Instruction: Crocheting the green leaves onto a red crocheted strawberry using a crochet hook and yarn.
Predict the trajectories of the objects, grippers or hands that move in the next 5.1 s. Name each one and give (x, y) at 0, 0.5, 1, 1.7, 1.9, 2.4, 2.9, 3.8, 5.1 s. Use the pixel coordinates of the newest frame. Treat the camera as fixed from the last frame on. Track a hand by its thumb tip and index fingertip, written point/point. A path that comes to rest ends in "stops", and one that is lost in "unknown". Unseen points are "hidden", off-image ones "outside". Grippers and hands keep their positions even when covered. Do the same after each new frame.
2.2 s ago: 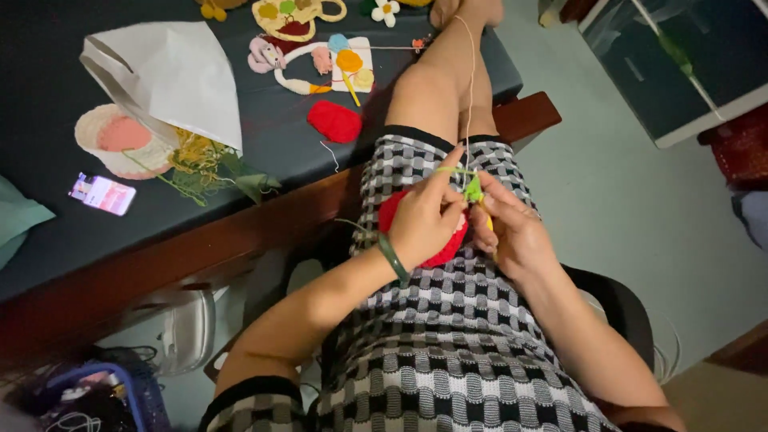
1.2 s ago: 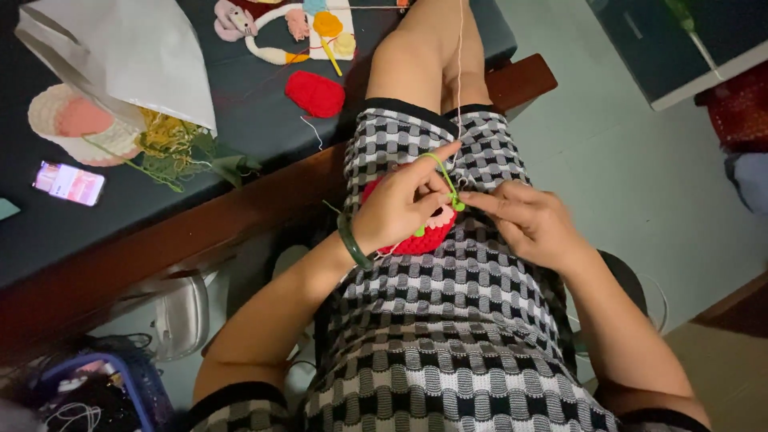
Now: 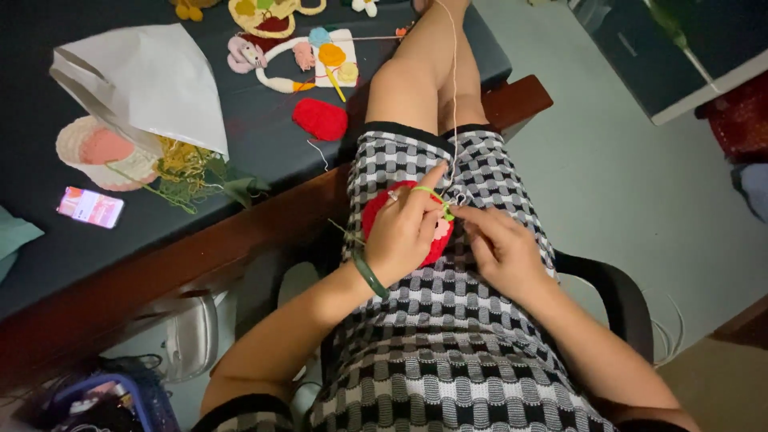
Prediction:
red crocheted strawberry with green yarn leaves: (412, 226) (419, 235) (421, 234) (419, 237) (420, 239) (421, 239) (424, 237) (429, 235) (425, 225)
yellow-handled crochet hook: (458, 214) (460, 217) (462, 226) (460, 217) (452, 217) (456, 223) (465, 237) (471, 231) (477, 248)
left hand: (434, 210)/(437, 211) (434, 214)/(428, 166) (434, 223)/(435, 166) (430, 220)/(439, 183) (429, 220)/(443, 190) (429, 225)/(443, 169) (443, 221)/(422, 155) (434, 242)/(437, 162) (438, 225)/(458, 195)
right hand: (473, 231)/(454, 213) (464, 223)/(451, 210) (488, 236)/(460, 223) (466, 223)/(448, 209) (456, 217)/(440, 203) (457, 226)/(437, 205) (459, 222)/(454, 200) (491, 241)/(479, 237) (467, 232)/(452, 215)

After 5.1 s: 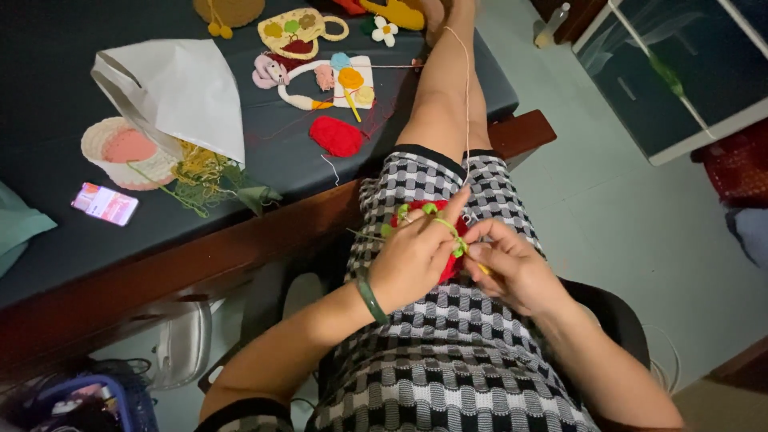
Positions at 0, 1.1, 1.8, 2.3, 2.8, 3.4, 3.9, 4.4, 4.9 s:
yellow-handled crochet hook: (482, 266) (476, 253) (477, 256) (476, 256) (473, 229) (475, 235) (476, 235) (482, 237) (492, 241)
left hand: (447, 241)/(468, 214) (443, 250)/(455, 184) (448, 250)/(463, 197) (454, 225)/(454, 219) (447, 232)/(448, 176) (442, 237)/(452, 182) (444, 241)/(449, 180) (446, 235)/(456, 217) (442, 243)/(444, 181)
right hand: (473, 250)/(459, 233) (481, 257)/(476, 250) (485, 263)/(462, 243) (471, 238)/(457, 209) (480, 232)/(466, 217) (503, 239)/(470, 227) (489, 240)/(468, 225) (490, 243)/(476, 222) (500, 243)/(471, 238)

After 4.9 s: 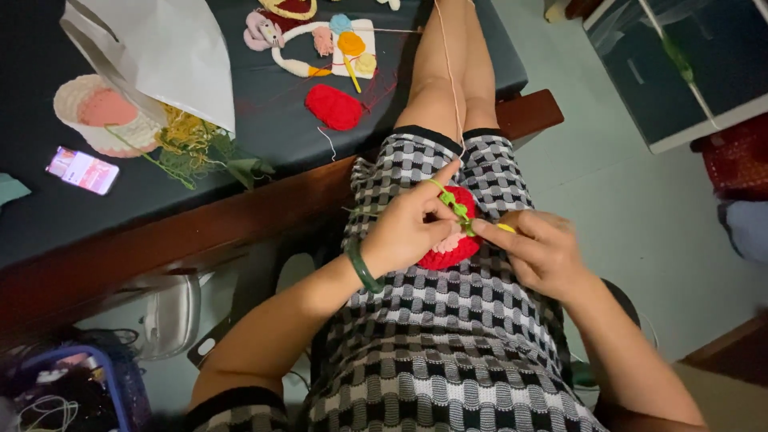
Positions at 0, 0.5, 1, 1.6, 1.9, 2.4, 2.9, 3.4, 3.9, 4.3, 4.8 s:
yellow-handled crochet hook: (502, 228) (496, 230) (494, 232) (486, 235) (484, 234) (479, 232) (478, 227) (482, 231) (483, 237) (491, 236) (484, 238)
left hand: (449, 228)/(455, 162) (449, 226)/(460, 191) (447, 226)/(455, 165) (444, 226)/(454, 172) (446, 226)/(452, 168) (447, 220)/(449, 200) (456, 222)/(432, 161) (452, 230)/(439, 167) (452, 231)/(456, 180) (459, 234)/(476, 202) (455, 242)/(472, 218)
right hand: (510, 231)/(480, 224) (509, 239)/(474, 229) (512, 245)/(476, 238) (500, 251)/(476, 243) (493, 252)/(474, 243) (477, 238)/(467, 218) (476, 229)/(475, 212) (483, 237)/(472, 222) (493, 245)/(475, 234) (495, 238)/(475, 223) (488, 241)/(464, 226)

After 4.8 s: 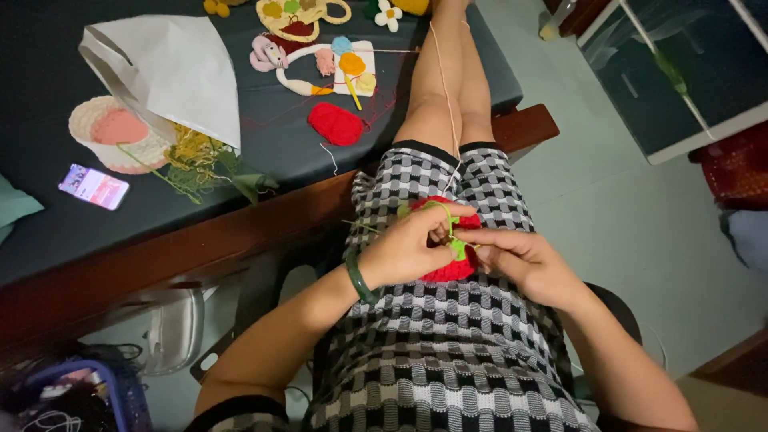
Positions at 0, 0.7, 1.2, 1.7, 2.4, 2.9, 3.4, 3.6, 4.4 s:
red crocheted strawberry with green yarn leaves: (448, 244) (455, 243) (457, 246) (457, 247) (454, 243) (454, 245) (453, 244) (452, 244) (414, 250)
yellow-handled crochet hook: (478, 247) (488, 248) (483, 249) (489, 261) (480, 245) (480, 250) (486, 263) (480, 248) (470, 234)
left hand: (449, 251)/(466, 228) (464, 254)/(462, 185) (450, 258)/(463, 192) (465, 254)/(476, 195) (452, 249)/(459, 187) (446, 258)/(461, 187) (455, 257)/(476, 198) (452, 244)/(464, 188) (440, 231)/(452, 185)
right hand: (482, 250)/(458, 236) (482, 256)/(487, 228) (491, 256)/(486, 254) (500, 263)/(469, 237) (477, 254)/(481, 238) (494, 259)/(485, 257) (498, 268)/(468, 243) (487, 252)/(463, 228) (474, 235)/(453, 219)

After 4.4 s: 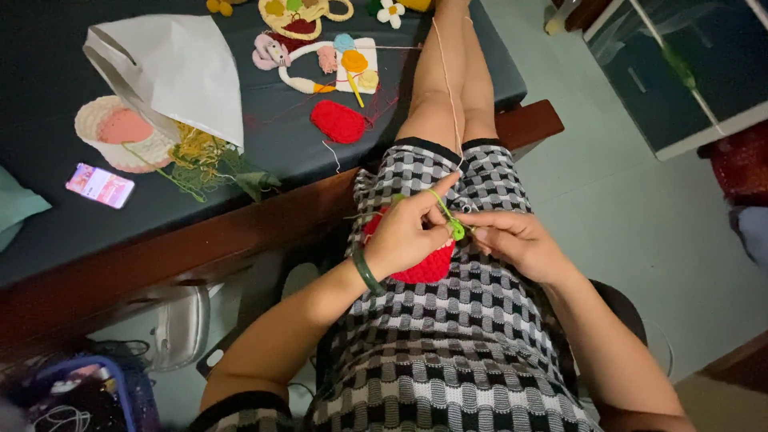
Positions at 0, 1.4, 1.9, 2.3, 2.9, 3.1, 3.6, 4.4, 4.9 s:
yellow-handled crochet hook: (474, 230) (491, 234) (488, 239) (485, 241) (475, 241) (472, 239) (478, 235) (484, 250) (468, 238)
left hand: (444, 228)/(456, 182) (447, 241)/(455, 192) (448, 245)/(458, 211) (448, 250)/(456, 208) (449, 248)/(456, 203) (459, 245)/(454, 224) (459, 248)/(459, 195) (453, 246)/(470, 219) (444, 234)/(461, 218)
right hand: (478, 232)/(457, 216) (501, 236)/(468, 233) (501, 251)/(469, 241) (495, 252)/(466, 244) (489, 257)/(467, 248) (474, 248)/(463, 229) (483, 243)/(473, 230) (491, 254)/(467, 240) (468, 237)/(449, 228)

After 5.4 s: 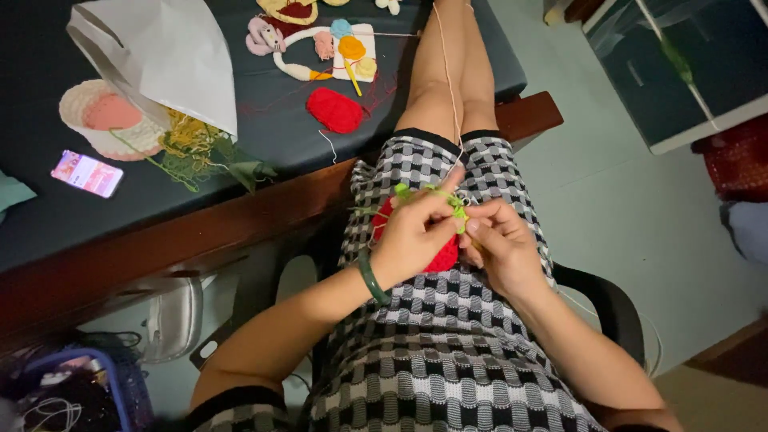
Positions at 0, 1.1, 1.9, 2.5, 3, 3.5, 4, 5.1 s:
left hand: (455, 219)/(466, 202) (451, 234)/(469, 201) (453, 233)/(451, 244) (451, 245)/(463, 247) (451, 236)/(455, 244) (458, 235)/(462, 229) (454, 239)/(458, 180) (445, 244)/(451, 249)
right hand: (471, 224)/(466, 211) (488, 242)/(469, 218) (484, 243)/(471, 228) (499, 250)/(477, 240) (488, 252)/(469, 236) (480, 237)/(483, 221) (487, 244)/(484, 237) (497, 256)/(487, 254)

